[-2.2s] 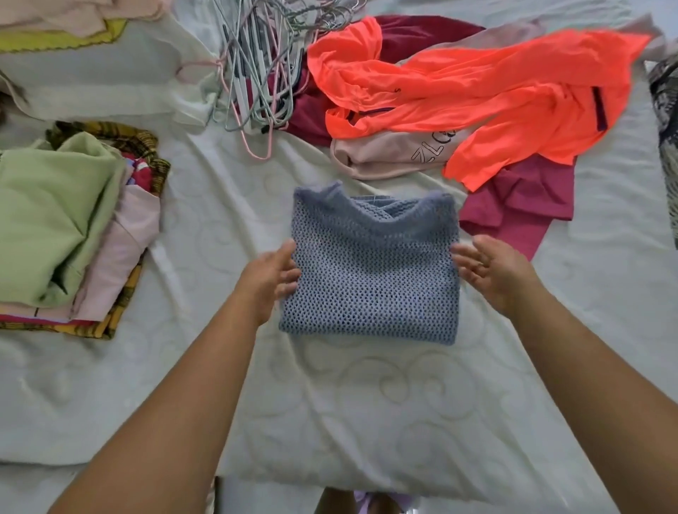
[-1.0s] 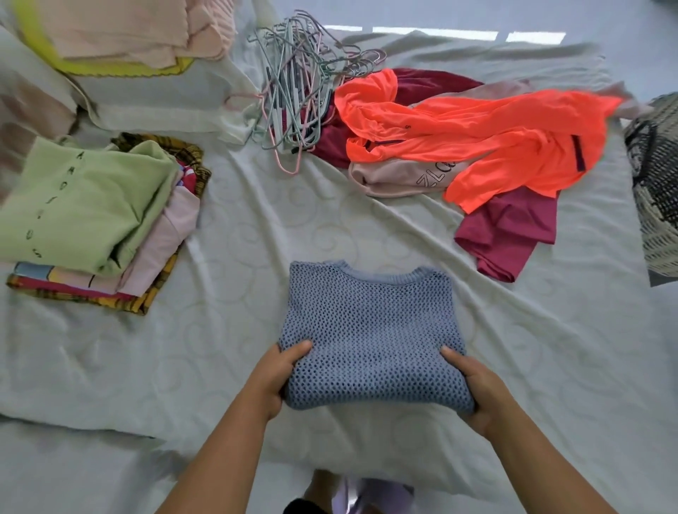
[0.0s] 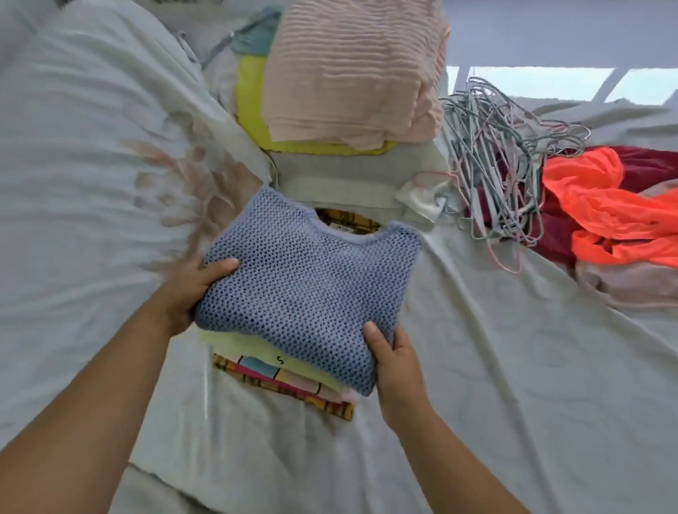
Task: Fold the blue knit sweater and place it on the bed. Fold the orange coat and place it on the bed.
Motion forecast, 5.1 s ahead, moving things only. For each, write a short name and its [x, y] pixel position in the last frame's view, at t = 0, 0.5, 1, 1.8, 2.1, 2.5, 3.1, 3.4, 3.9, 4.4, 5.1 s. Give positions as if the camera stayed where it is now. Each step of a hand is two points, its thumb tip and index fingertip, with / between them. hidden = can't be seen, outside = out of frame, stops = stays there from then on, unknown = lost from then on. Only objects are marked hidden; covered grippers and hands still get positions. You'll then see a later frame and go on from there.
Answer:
blue knit sweater: [309, 288] [294, 299] [304, 303] [294, 293] stops
orange zip-up hooded coat: [625, 212] [625, 212] [625, 212] [625, 212] [625, 212] [661, 252] [578, 314] [526, 325] [511, 328] [515, 339] [496, 371]
left hand: [237, 261]/[244, 256] [212, 292]/[216, 285] [255, 288]/[239, 277] [531, 415]/[525, 400] [563, 431]/[573, 436] [584, 368]/[601, 381] [470, 399]/[478, 394] [400, 339]/[404, 345] outside/[676, 384] outside [534, 402]/[548, 408]
right hand: [365, 326]/[369, 307] [334, 329]/[346, 306] [335, 329]/[364, 309] [663, 352]/[652, 343] [651, 282]/[630, 270] [659, 310]/[640, 291] outside outside outside outside outside

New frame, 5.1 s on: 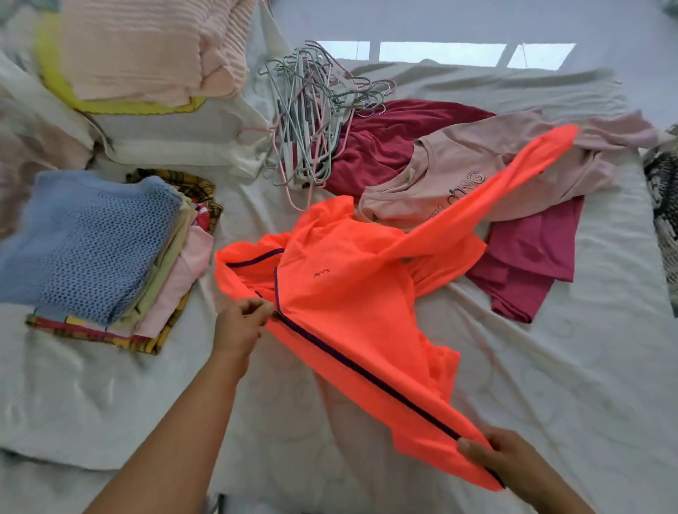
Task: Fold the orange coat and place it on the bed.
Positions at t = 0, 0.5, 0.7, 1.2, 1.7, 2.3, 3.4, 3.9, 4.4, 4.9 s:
orange zip-up hooded coat: [355, 313] [347, 329] [356, 343] [369, 341] [376, 323] [370, 338] hidden hidden hidden hidden
left hand: [270, 305]/[270, 306] [299, 344]/[298, 349] [251, 312]/[252, 318] [287, 338]/[272, 326] [258, 256]/[253, 269] [5, 126]/outside unknown
right hand: [458, 450]/[453, 448] [317, 392]/[344, 411] [369, 461]/[398, 477] [390, 321]/[390, 301] [484, 233]/[485, 239] outside unknown

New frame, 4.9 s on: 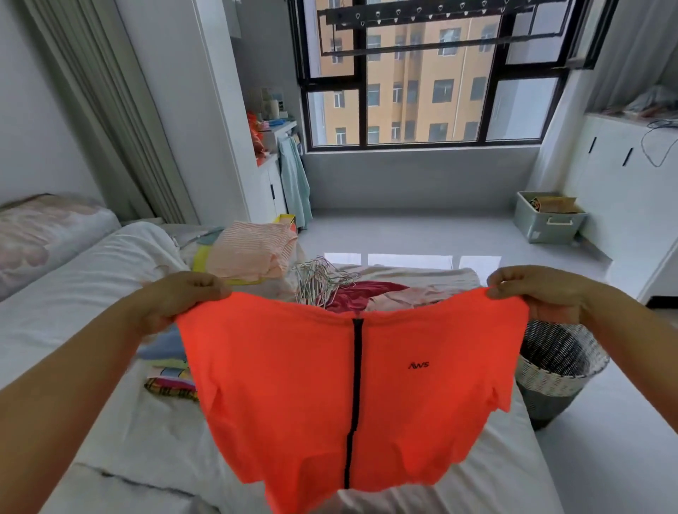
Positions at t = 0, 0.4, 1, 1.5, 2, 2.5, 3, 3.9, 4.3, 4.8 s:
orange zip-up hooded coat: [357, 392] [355, 356] [360, 237] [373, 335] [375, 400] [375, 401] [375, 395] stops
left hand: [229, 292]/[230, 301] [268, 265]/[267, 267] [293, 200]/[294, 200] [308, 361]/[305, 361] [303, 474]/[292, 475] [371, 401]/[369, 399] [368, 399]/[368, 398] [344, 401]/[335, 385] [349, 413]/[342, 408] [335, 411]/[336, 404]
right hand: [486, 302]/[488, 294] [451, 267]/[454, 263] [442, 194]/[445, 191] [454, 377]/[453, 373] [454, 493]/[454, 485] [391, 401]/[390, 399] [388, 397]/[390, 396] [415, 409]/[417, 405] [415, 407]/[416, 403] [415, 403]/[416, 401]

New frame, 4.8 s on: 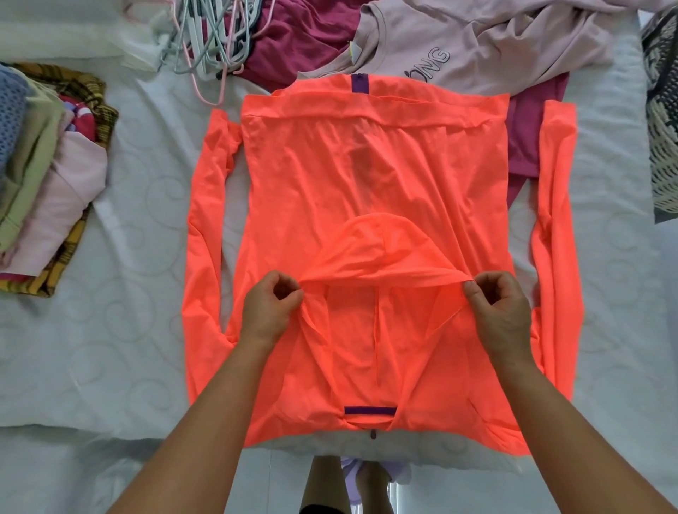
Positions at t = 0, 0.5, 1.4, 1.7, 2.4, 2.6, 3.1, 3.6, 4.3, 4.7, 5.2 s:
left hand: [298, 295]/[297, 291] [344, 300]/[333, 279] [296, 289]/[292, 285] [286, 289]/[287, 287] [280, 304]/[280, 304] [268, 304]/[266, 287] [332, 316]/[309, 285] [214, 269]/[191, 270] [266, 339]/[251, 328] [252, 399]/[246, 395] [219, 444]/[216, 438]
right hand: [467, 282]/[473, 281] [473, 272]/[478, 277] [459, 289]/[464, 291] [469, 290]/[470, 291] [469, 294]/[470, 292] [447, 296]/[462, 290] [413, 326]/[432, 292] [389, 313]/[401, 288] [396, 266]/[399, 258] [362, 272]/[365, 261] [540, 297]/[518, 266]

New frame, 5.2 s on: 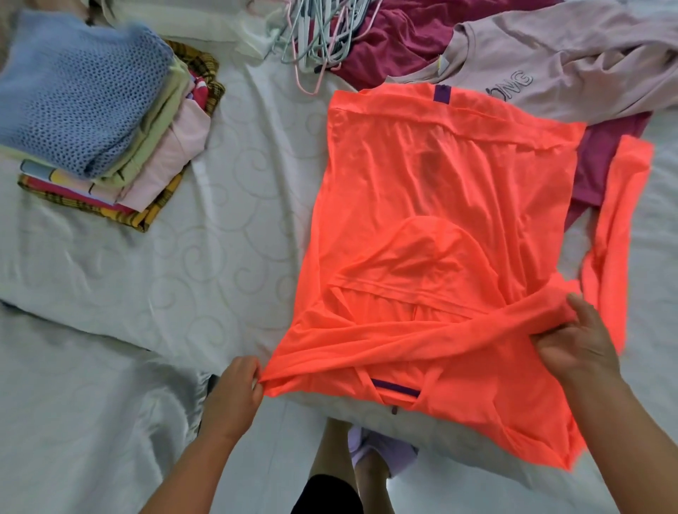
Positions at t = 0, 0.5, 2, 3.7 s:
left hand: [256, 386]/[257, 379] [324, 326]/[339, 297] [330, 346]/[336, 326] [342, 139]/[337, 138]
right hand: [588, 306]/[567, 282] [626, 314]/[595, 334] [603, 329]/[619, 335] [613, 287]/[596, 280]

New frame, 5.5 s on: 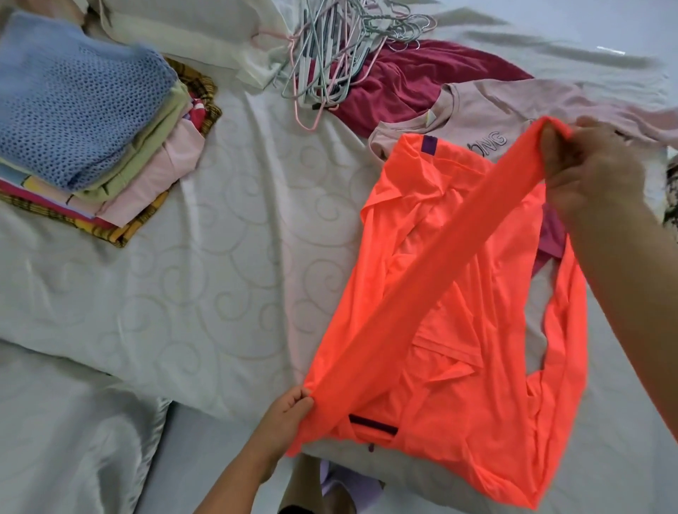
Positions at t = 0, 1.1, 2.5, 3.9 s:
orange zip-up hooded coat: hidden [440, 299] [462, 305] [417, 299]

